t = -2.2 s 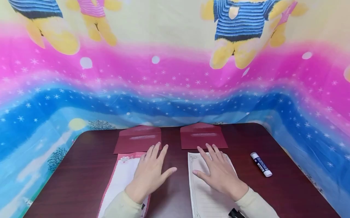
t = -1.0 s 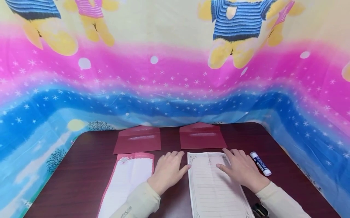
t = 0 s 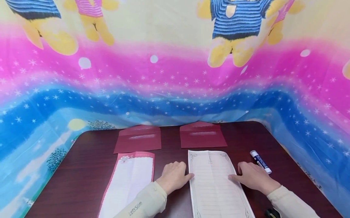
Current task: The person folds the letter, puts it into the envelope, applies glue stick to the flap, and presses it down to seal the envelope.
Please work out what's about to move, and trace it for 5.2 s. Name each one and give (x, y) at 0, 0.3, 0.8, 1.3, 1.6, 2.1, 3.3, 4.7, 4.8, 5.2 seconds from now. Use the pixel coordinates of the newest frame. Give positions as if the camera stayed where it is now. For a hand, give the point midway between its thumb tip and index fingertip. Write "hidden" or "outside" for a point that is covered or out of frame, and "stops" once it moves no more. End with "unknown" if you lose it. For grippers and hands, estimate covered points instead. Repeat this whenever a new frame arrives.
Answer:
cream letter paper with ornate border: (217, 182) (216, 183) (218, 181) (213, 176) (208, 174) (207, 170) (209, 188) (199, 184) (198, 182) (195, 174)
left hand: (190, 177) (192, 177) (197, 173) (192, 171) (189, 169) (186, 165) (184, 168) (190, 176) (188, 174) (184, 168)
right hand: (237, 179) (236, 179) (238, 176) (237, 172) (231, 167) (226, 161) (223, 161) (211, 155) stops

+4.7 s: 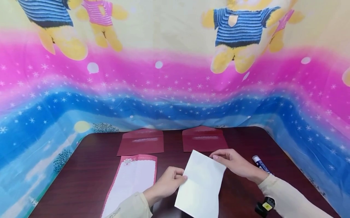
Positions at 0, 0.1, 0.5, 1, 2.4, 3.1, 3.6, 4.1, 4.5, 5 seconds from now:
cream letter paper with ornate border: (202, 185) (201, 183) (198, 175) (197, 171) (203, 187) (202, 196) (200, 190) (199, 178) (205, 173) (208, 169)
left hand: (192, 179) (191, 177) (186, 171) (185, 169) (188, 180) (194, 192) (193, 185) (193, 178) (193, 168) (185, 153)
right hand: (213, 158) (214, 156) (215, 159) (211, 168) (211, 170) (205, 175) (209, 165) (207, 177) (212, 170) (216, 166)

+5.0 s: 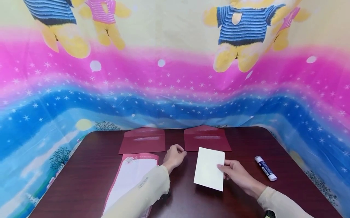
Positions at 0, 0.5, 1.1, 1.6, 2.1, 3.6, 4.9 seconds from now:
dark red envelope: (207, 139) (207, 139) (206, 140) (206, 139) (205, 140) (198, 144) (195, 150)
left hand: (187, 153) (186, 149) (186, 148) (186, 147) (184, 147) (181, 142) (191, 146)

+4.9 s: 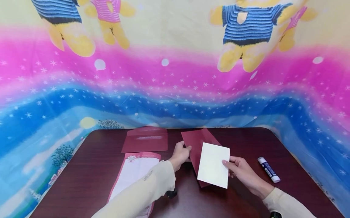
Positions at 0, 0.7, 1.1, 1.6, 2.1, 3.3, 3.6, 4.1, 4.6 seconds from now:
cream letter paper with ornate border: (214, 165) (218, 163) (224, 162) (223, 163) (221, 165) stops
dark red envelope: (198, 150) (200, 162) (203, 164) (202, 165) (199, 167) (201, 167) (201, 168) (203, 166) (207, 169)
left hand: (193, 146) (196, 151) (196, 153) (194, 153) (192, 155) (192, 156) (190, 157) (193, 156) (194, 158)
right hand: (223, 161) (225, 157) (230, 156) (230, 158) (227, 160) (222, 159) (222, 161) (220, 161) (216, 161)

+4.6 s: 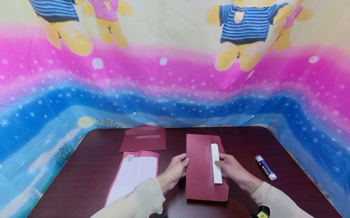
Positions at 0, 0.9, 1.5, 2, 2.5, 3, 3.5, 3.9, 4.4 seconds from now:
cream letter paper with ornate border: (216, 163) (213, 164) (212, 163) (213, 162) (208, 154) hidden hidden hidden hidden
dark red envelope: (205, 168) (205, 168) (203, 166) (205, 165) (204, 167) (196, 158) (194, 153) (193, 152) (197, 154)
left hand: (192, 157) (190, 158) (189, 156) (195, 162) (197, 170) (191, 167) (190, 165) (191, 165) (183, 159)
right hand: (214, 159) (210, 158) (210, 158) (211, 157) (211, 156) (210, 159) (222, 153) stops

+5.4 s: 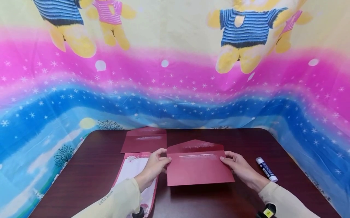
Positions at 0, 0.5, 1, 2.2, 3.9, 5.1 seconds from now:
dark red envelope: (199, 164) (200, 166) (200, 176) stops
blue and white glue stick: (266, 170) (266, 170) (266, 170) (266, 170) hidden (213, 177)
left hand: (173, 155) (176, 157) (175, 164) (181, 160) (205, 188) (201, 177)
right hand: (221, 157) (223, 156) (223, 164) (229, 163) unknown

